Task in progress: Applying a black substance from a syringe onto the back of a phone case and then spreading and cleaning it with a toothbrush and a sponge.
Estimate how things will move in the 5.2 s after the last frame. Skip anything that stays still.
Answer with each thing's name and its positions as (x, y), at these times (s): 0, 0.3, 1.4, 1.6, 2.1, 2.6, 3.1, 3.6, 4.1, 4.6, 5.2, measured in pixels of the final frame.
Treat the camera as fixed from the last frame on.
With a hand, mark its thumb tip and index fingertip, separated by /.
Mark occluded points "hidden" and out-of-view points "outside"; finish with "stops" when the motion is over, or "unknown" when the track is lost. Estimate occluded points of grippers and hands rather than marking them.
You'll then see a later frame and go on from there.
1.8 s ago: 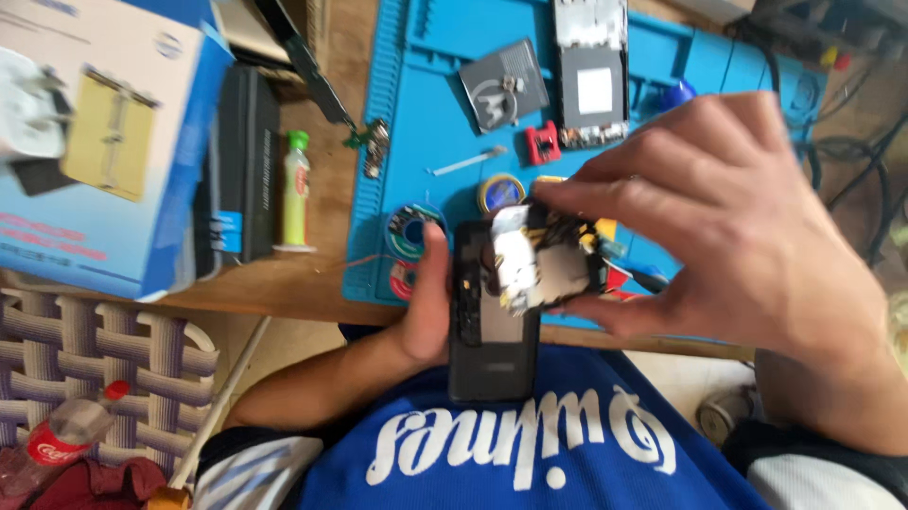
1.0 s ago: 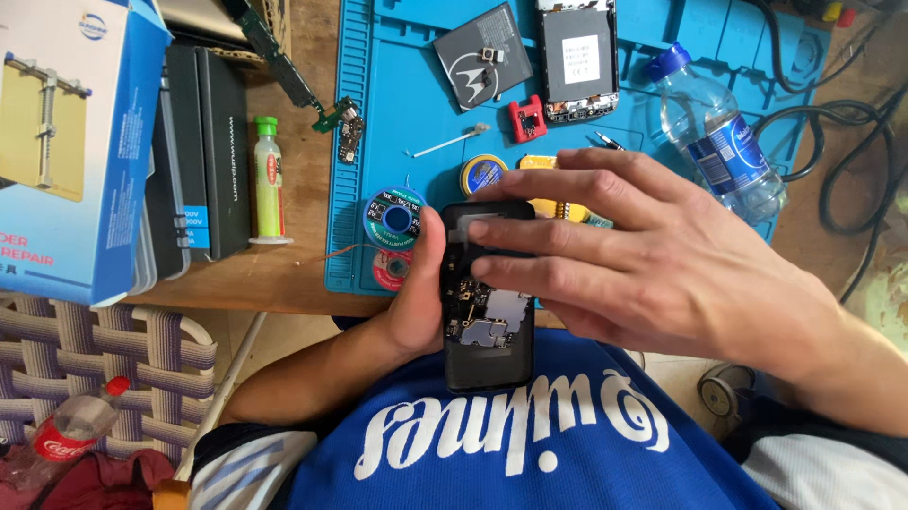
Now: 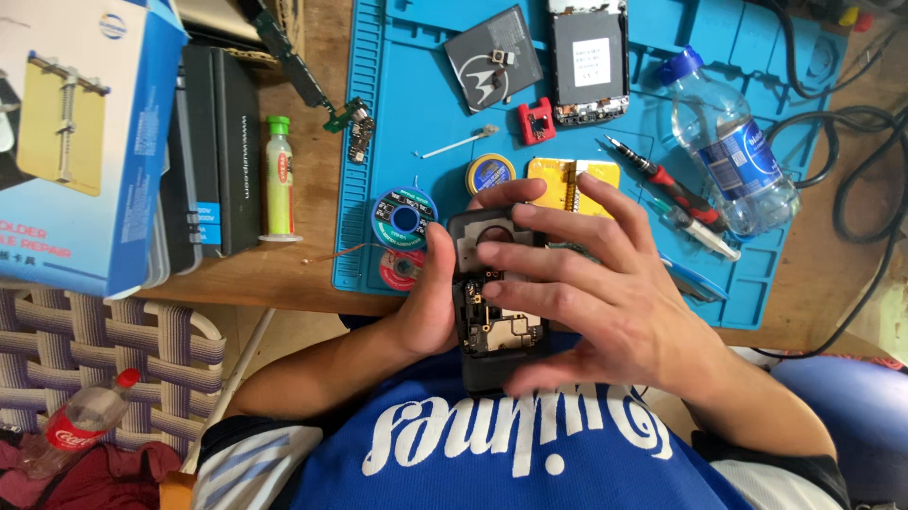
black phone back cover: (499, 300) (489, 308) (471, 303) (474, 302) (493, 295) (497, 269) (495, 270) (480, 296) (475, 277) (469, 273) (458, 261)
phone motherboard with silver shields: (508, 320) (495, 322) (476, 317) (479, 316) (499, 305) (505, 280) (502, 284) (490, 306) (485, 291) (479, 282) (468, 275)
small charging port circuit board: (359, 133) (359, 133) hidden hidden (576, 269) (518, 302) (488, 301) (467, 318) (463, 306) (458, 301) (454, 292)
tiny camera module with copper connector: (502, 57) (502, 57) (502, 57) (502, 57) (502, 57) (502, 57) (502, 57) (502, 57) (515, 53) (513, 108) (490, 246)
narrow black circuit board: (472, 315) (459, 320) (443, 318) (444, 314) (466, 306) (470, 286) (466, 286) (458, 286) (450, 286) (442, 286) (429, 281)
left hand: (430, 232)/(534, 201) (432, 234)/(557, 260) (418, 233)/(526, 219) (416, 226)/(525, 217) (426, 214)/(536, 202) (425, 183)/(533, 166) (423, 184)/(533, 168) (405, 214)/(515, 193) (399, 209)/(505, 190) (395, 201)/(506, 177) (378, 186)/(493, 168)
right hand: (506, 404)/(490, 292) (530, 195)/(521, 186) (380, 139)/(388, 126) (475, 139)/(488, 130) (606, 275)/(603, 285) (542, 315)/(534, 312) (548, 303)/(544, 296) (579, 160)/(601, 148) (518, 52)/(541, 43) (524, 112)/(543, 98) (504, 311)/(515, 298)

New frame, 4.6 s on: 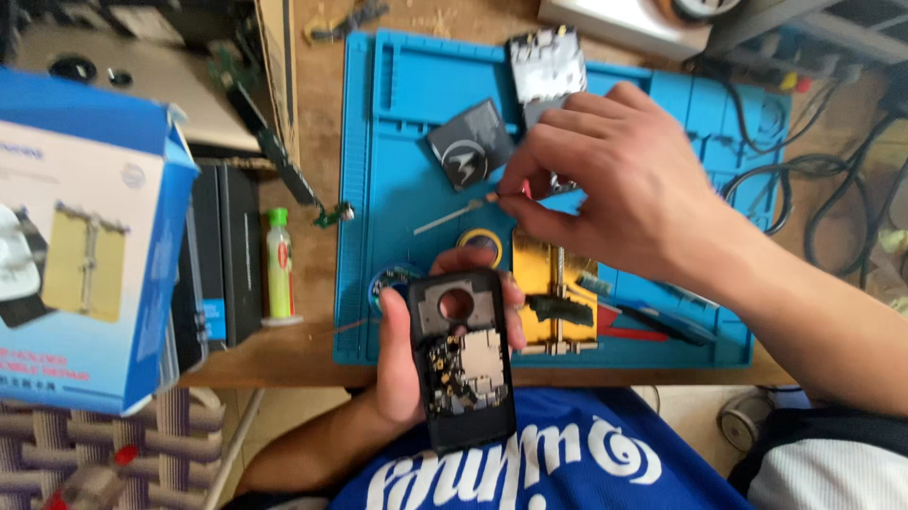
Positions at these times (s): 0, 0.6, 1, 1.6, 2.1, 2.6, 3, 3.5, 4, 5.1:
flat Motorola phone battery: (471, 144) (471, 144) (471, 144) (471, 144) (471, 144) (471, 144) (471, 144) (471, 144) (468, 134) (510, 166)
tiny camera module with copper connector: (492, 197) (481, 326) (473, 412) (486, 428) (486, 420) (489, 418) (484, 410) (479, 410) (481, 409) (488, 412)
tiny black phone component: (477, 160) (477, 160) (477, 160) (477, 160) (476, 164) (488, 188) (479, 281) (465, 405) (465, 406) hidden
left hand: (388, 298)/(490, 264) (372, 284)/(477, 258) (372, 279)/(477, 252) (392, 309)/(489, 277) (396, 304)/(489, 275) (401, 301)/(494, 270) (372, 288)/(466, 248) (374, 293)/(471, 256) (383, 298)/(478, 260) (391, 290)/(485, 262)
right hand: (502, 206)/(518, 194) (496, 408)/(507, 390) (505, 435)/(497, 419) (527, 210)/(542, 190) (484, 162)/(510, 164) (504, 191)/(512, 189) (515, 384)/(526, 385) (519, 301)/(564, 288) (500, 175)/(499, 117) (532, 189)/(535, 155)

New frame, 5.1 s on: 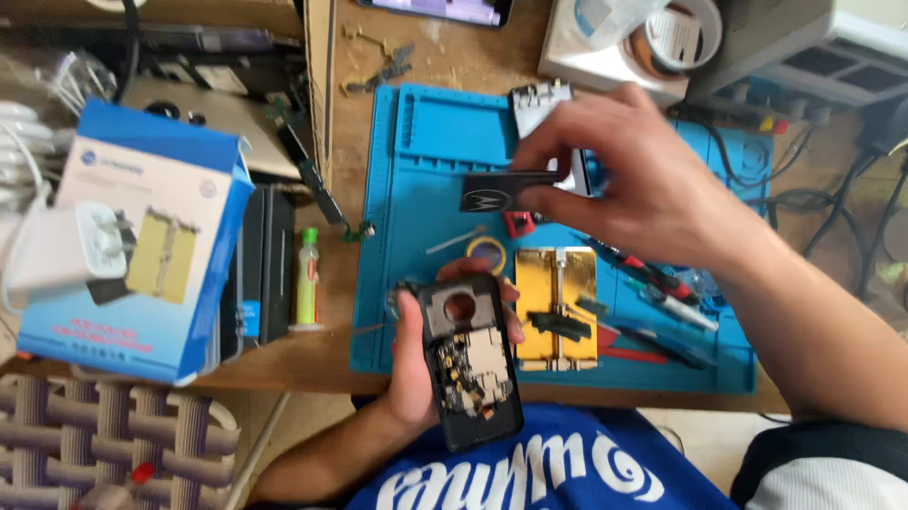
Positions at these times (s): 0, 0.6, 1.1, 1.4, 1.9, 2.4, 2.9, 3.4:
black phone back cover: (470, 361) (496, 352) (501, 356) (495, 348) (490, 350) (480, 322) (478, 293) (477, 268)
phone motherboard with silver shields: (478, 368) (478, 361) hidden hidden hidden hidden (474, 271) (471, 248)
flat Motorola phone battery: (508, 191) (525, 356) (500, 358) (499, 355) (497, 371) (491, 354) (490, 340) (487, 314)
tiny camera module with copper connector: (488, 412) (511, 417) (516, 420) (514, 409) hidden hidden hidden hidden
left hand: (404, 295)/(487, 274) (427, 270)/(519, 256) (432, 275)/(521, 261) (428, 273)/(527, 249) (412, 281)/(506, 249) (412, 277)/(507, 251) (415, 274)/(511, 256) (408, 272)/(512, 243)
right hand: (524, 208)/(525, 180) (564, 343)/(564, 339) (557, 353)/(522, 351) (540, 479)/(506, 323) (524, 471)/(458, 358) (504, 445)/(482, 329) (495, 418)/(497, 315) (492, 390)/(497, 285)

